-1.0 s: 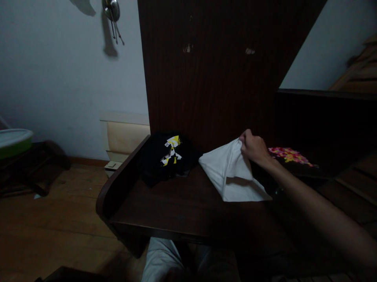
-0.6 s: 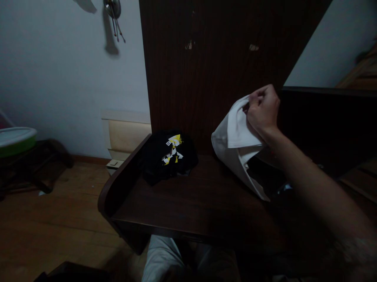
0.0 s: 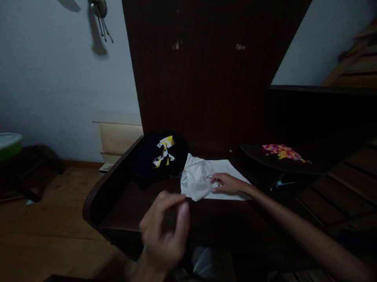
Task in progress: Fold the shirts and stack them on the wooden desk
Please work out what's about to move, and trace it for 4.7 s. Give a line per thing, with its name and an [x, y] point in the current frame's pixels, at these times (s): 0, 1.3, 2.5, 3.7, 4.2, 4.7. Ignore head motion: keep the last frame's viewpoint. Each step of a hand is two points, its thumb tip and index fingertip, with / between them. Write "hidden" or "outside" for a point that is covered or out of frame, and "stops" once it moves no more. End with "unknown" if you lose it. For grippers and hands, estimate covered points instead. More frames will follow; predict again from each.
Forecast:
white shirt: [207, 179] [203, 178] [190, 179] [211, 177] [211, 177] [208, 139]
left hand: [192, 198]/[191, 188] [175, 153]/[180, 153] [167, 155]/[171, 152] [205, 142]/[201, 139] [206, 137]/[199, 143] [195, 89]/[188, 82]
right hand: [212, 190]/[212, 184] [192, 172]/[192, 168] [225, 170]/[223, 168] [236, 120]/[236, 128] [232, 141]/[227, 132] [262, 85]/[257, 87]

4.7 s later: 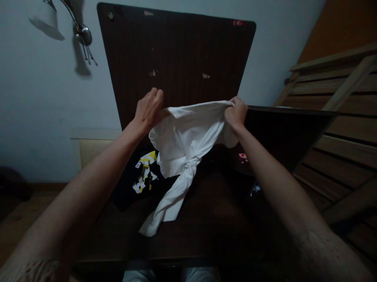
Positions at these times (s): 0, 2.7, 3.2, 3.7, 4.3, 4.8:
white shirt: [186, 153] [141, 163] [138, 163] [136, 163] [135, 166] [132, 167]
left hand: [169, 110]/[163, 105] [152, 182]/[145, 158] [144, 183]/[139, 164] [141, 184]/[132, 168] [148, 190]/[147, 173] [149, 191]/[147, 174]

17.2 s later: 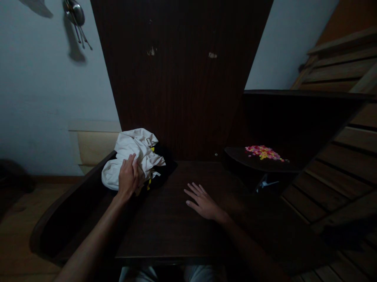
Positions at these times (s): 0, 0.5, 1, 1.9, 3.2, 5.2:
white shirt: [133, 159] [144, 164] [186, 204] [181, 186] [184, 200] [182, 199]
left hand: [136, 162]/[138, 154] [167, 151]/[173, 142] [207, 194]/[209, 178] [171, 170]/[172, 165] [181, 186]/[183, 181] [168, 169]/[169, 165]
right hand: [186, 203]/[183, 191] [195, 185]/[187, 180] unknown

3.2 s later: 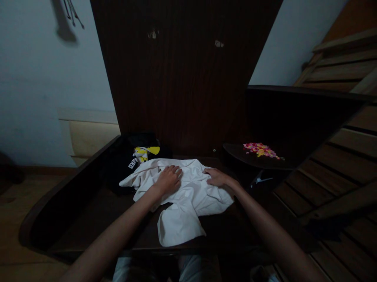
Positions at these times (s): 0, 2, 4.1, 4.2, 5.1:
left hand: [179, 180]/[181, 175] [166, 163]/[167, 159] [150, 154]/[154, 152] [150, 155]/[153, 152] [163, 161]/[164, 167]

